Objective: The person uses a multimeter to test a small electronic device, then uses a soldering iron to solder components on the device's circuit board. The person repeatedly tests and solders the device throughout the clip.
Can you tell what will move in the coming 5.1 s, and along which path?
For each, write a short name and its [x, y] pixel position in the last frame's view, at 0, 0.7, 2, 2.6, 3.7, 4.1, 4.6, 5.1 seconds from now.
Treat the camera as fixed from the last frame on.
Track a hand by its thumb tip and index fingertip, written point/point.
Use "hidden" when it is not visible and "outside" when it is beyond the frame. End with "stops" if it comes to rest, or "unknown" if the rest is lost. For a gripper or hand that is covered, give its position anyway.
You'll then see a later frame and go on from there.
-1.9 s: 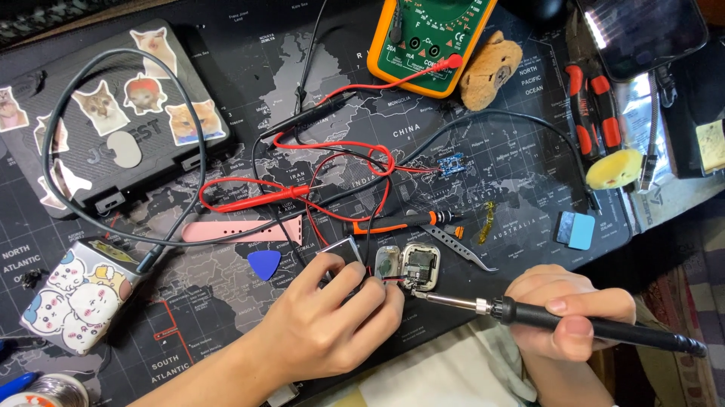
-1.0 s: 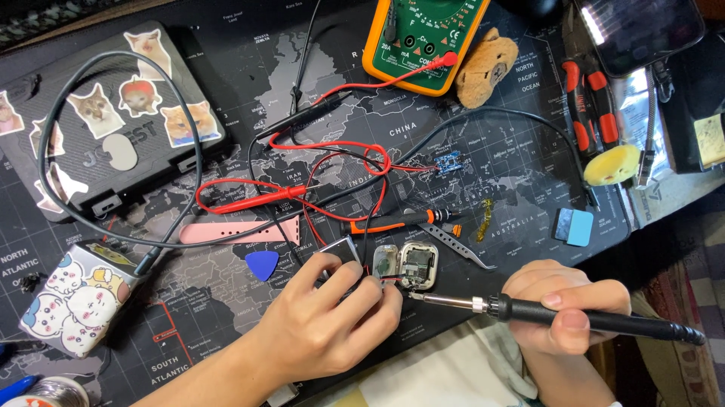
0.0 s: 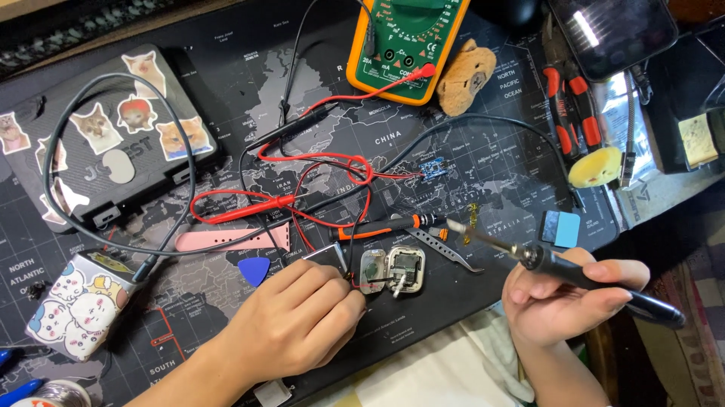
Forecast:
black soldering iron: [561, 269] [505, 242] [437, 255] [432, 268] [425, 273] [416, 279] [414, 284] [412, 286]
opened smartwatch body: [393, 270] [393, 270] [389, 284] [395, 287] [384, 287] stops
left hand: [363, 299]/[353, 301] [359, 345]/[332, 323] [382, 300]/[374, 288] [390, 344]/[371, 303] [392, 336]/[384, 311] [386, 328]/[378, 323] [383, 325]/[386, 307] [380, 324]/[390, 298]
right hand: [620, 296]/[592, 272] [424, 321]/[515, 266] [396, 305]/[437, 274] [402, 307]/[440, 294] [410, 300]/[431, 296] [413, 303]/[424, 305] [412, 307]/[420, 309] [410, 306]/[419, 312]

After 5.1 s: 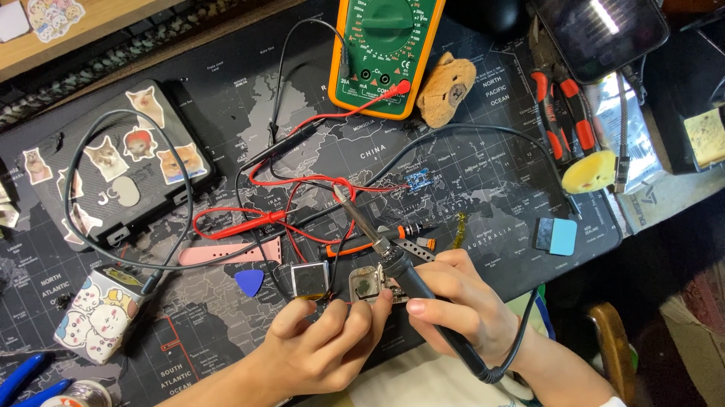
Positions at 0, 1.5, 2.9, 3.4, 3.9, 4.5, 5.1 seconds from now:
black soldering iron: [412, 282] [415, 279] [410, 283] [411, 280] [402, 283] [398, 295] [411, 276]
opened smartwatch body: [375, 284] [376, 283] [377, 284] [376, 281] [369, 278] [361, 270] [365, 275]
left hand: [378, 319]/[389, 293] [376, 328]/[391, 288] [378, 321]/[387, 298] [374, 314]/[373, 305] [379, 332]/[347, 310] [369, 302]/[358, 296] [361, 311]/[361, 305]
right hand: [413, 302]/[417, 306] [416, 302]/[416, 298] [415, 306]/[413, 306] [412, 301]/[415, 304] [404, 310]/[407, 311] [394, 308]/[401, 323] [401, 297]/[415, 306]

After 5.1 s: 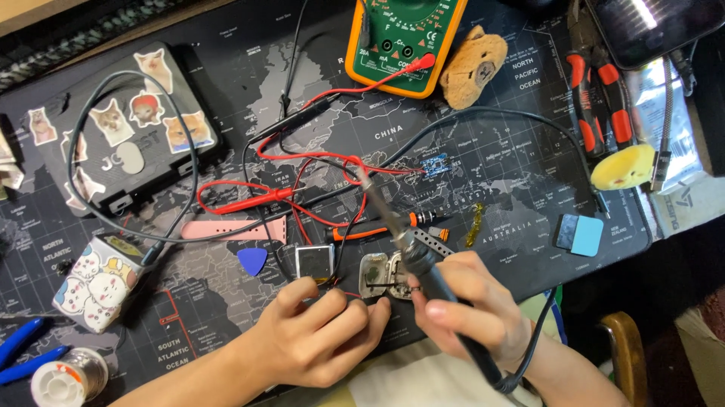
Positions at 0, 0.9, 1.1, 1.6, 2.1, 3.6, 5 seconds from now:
black soldering iron: [432, 279] [426, 316] [426, 317] [437, 295] [437, 272] [434, 277] [434, 267]
opened smartwatch body: [385, 276] [392, 281] [391, 281] [385, 278] [381, 274] [384, 264] [383, 260]
small silver battery: hidden hidden hidden [252, 353] [268, 364] [383, 346] [383, 327]
left hand: [380, 311]/[380, 305] [383, 315]/[383, 304] [381, 313]/[387, 302] [287, 394]/[265, 364] [274, 369]/[257, 355] [393, 339]/[382, 346] [391, 327]/[383, 312]
right hand: [420, 300]/[436, 311] [427, 338]/[442, 345] [417, 328]/[442, 346] [409, 326]/[439, 320] [401, 298]/[443, 299] [412, 304]/[442, 304] [414, 298]/[443, 292]

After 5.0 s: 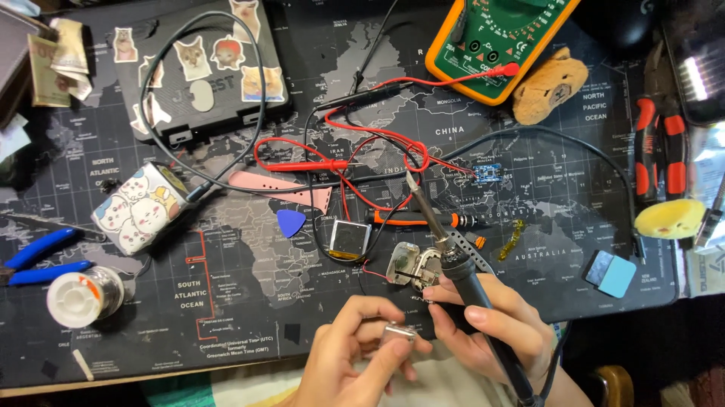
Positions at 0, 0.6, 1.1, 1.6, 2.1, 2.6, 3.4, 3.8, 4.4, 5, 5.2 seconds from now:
black soldering iron: [468, 287] [469, 294] [464, 295] [461, 295] [469, 288] [471, 284] [452, 296] [446, 290] stops
small silver battery: [398, 336] [416, 339] [412, 331] [411, 331] [418, 363] [421, 344] [406, 310] [402, 308] stops
left hand: [407, 337]/[399, 320] [408, 338]/[402, 315] [407, 327]/[394, 313] [405, 326]/[392, 314] [409, 375]/[414, 362] [413, 354]/[415, 340] [398, 310]/[392, 310] [396, 311]/[387, 314] stops
right hand: [436, 314]/[477, 316] [434, 320]/[477, 325] [429, 323]/[471, 328] [429, 321]/[468, 327] [437, 313]/[472, 312] [438, 307]/[474, 306] [430, 314]/[456, 319] [426, 313]/[451, 318] [416, 312]/[448, 315] stops

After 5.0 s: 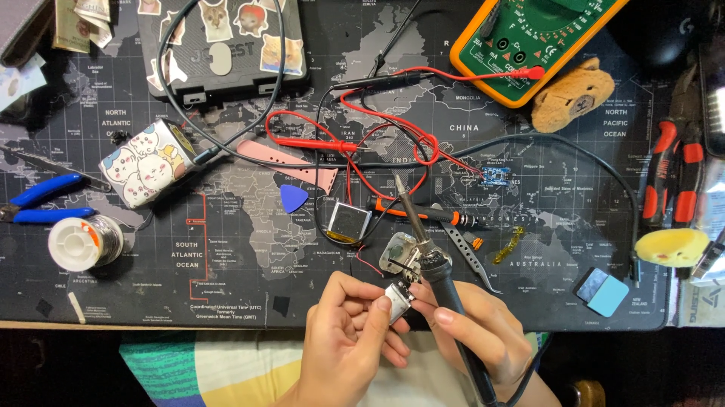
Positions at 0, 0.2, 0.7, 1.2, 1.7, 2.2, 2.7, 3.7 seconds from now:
black soldering iron: [444, 289] [445, 290] [445, 291] [460, 290] [489, 288] [487, 290] [494, 307] [498, 307]
opened smartwatch body: [406, 257] [405, 258] [405, 258] [410, 259] [417, 260] [423, 262] [426, 269] [428, 270]
small silver battery: [397, 301] [397, 302] [397, 302] [376, 325] [347, 332] [362, 313] [376, 302] [377, 301]
left hand: [388, 302]/[379, 303] [389, 302]/[381, 303] [390, 301]/[381, 303] [361, 325]/[351, 320] [335, 347]/[340, 329] [384, 317]/[397, 297] [403, 291]/[414, 292] [413, 292]/[415, 295]
right hand: [411, 308]/[443, 316] [413, 309]/[444, 317] [414, 306]/[446, 319] [423, 307]/[461, 319] [435, 302]/[491, 317] [444, 322]/[489, 302] [479, 337]/[466, 299] [498, 334]/[467, 301]

